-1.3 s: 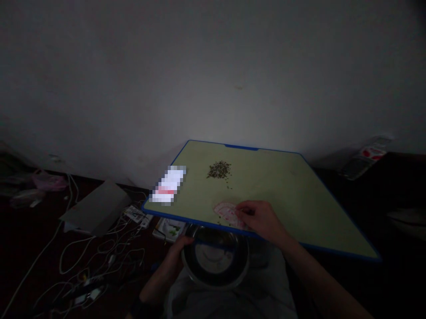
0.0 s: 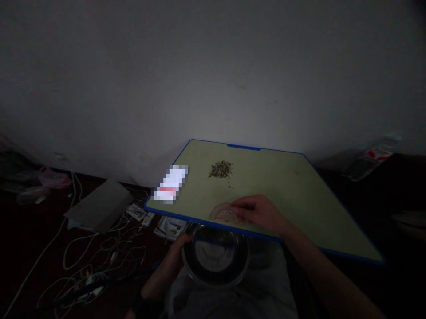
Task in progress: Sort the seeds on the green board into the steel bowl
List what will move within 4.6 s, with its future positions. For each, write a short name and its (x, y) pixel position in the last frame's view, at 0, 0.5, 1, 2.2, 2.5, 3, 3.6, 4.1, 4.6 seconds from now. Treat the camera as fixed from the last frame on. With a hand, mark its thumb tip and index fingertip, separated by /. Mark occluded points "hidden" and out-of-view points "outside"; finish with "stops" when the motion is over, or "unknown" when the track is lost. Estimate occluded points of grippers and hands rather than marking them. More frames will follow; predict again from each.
clear pink plastic protractor: (224, 213) (240, 180) (236, 186) (235, 188) (236, 184) (236, 188) (236, 189) (233, 192) (228, 207)
right hand: (235, 211)/(229, 212) (250, 178)/(247, 177) (244, 184)/(241, 183) (244, 187)/(241, 187) (246, 183)/(243, 183) (245, 186)/(242, 187) (244, 187)/(241, 188) (242, 191)/(238, 192) (240, 206)/(233, 205)

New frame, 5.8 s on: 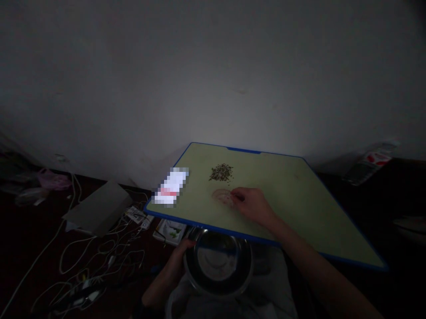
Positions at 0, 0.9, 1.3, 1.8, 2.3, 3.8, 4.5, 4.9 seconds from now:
clear pink plastic protractor: (224, 196) (242, 174) (234, 173) (230, 176) (227, 177) (224, 183) (221, 184) (222, 187)
right hand: (233, 197)/(229, 198) (248, 174)/(247, 174) (239, 172)/(237, 171) (238, 176)/(234, 175) (235, 177)/(232, 176) (232, 182)/(228, 181) (231, 184)/(227, 182) (231, 186)/(227, 184)

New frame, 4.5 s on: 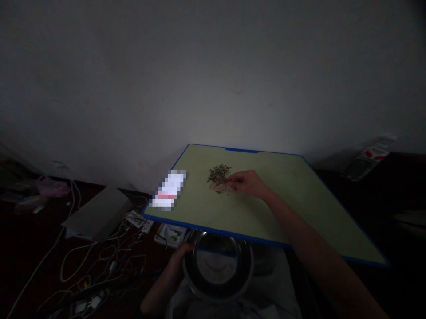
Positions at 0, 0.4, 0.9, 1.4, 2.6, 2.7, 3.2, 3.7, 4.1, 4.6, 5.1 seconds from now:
clear pink plastic protractor: (220, 185) (221, 188) (221, 190) (221, 190) (222, 191) (223, 192) (221, 195) (223, 195) (222, 196) stops
right hand: (230, 184)/(226, 183) (230, 187)/(226, 185) (230, 189)/(226, 187) (230, 188)/(226, 187) (231, 189)/(227, 188) (231, 190)/(227, 189) (230, 192)/(226, 192) (231, 192)/(227, 192) (231, 193)/(227, 193) (231, 194)/(227, 194) (229, 196)/(225, 195)

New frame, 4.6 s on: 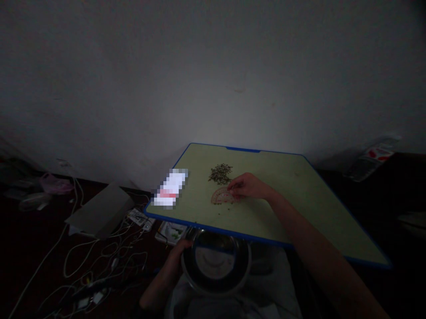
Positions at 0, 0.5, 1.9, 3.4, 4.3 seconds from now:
clear pink plastic protractor: (222, 196) (221, 197) (225, 211) (213, 217) (229, 185)
stainless steel bowl: (216, 261) (216, 260) hidden (208, 255) (207, 254)
right hand: (231, 193)/(227, 193) (229, 195)/(225, 194) (236, 211)/(232, 212) (224, 215)/(219, 216) (235, 184)/(232, 183)

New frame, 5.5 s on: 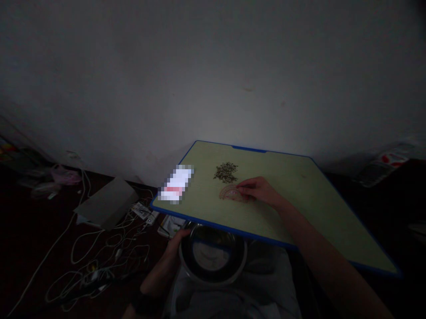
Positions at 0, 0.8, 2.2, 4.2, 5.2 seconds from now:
clear pink plastic protractor: (231, 192) (230, 190) (227, 199) (242, 166) (246, 188)
right hand: (238, 190)/(235, 190) (238, 188)/(235, 188) (237, 198)/(235, 198) (249, 168)/(248, 168) (251, 190)/(253, 191)

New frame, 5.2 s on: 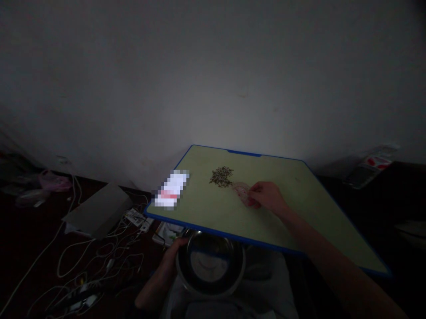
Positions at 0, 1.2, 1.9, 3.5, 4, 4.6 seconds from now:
clear pink plastic protractor: (242, 192) (234, 182) (233, 185) (228, 193) (227, 196) (226, 198)
left hand: (190, 238)/(195, 241) (187, 230)/(191, 228) (186, 236)/(190, 234) (191, 238)/(194, 240) (190, 239)/(191, 240) (192, 238)/(194, 236)
right hand: (248, 194)/(249, 195) (240, 183)/(240, 184) (239, 186)/(238, 187) (235, 192)/(233, 191) (235, 195)/(232, 194) (234, 197)/(231, 196)

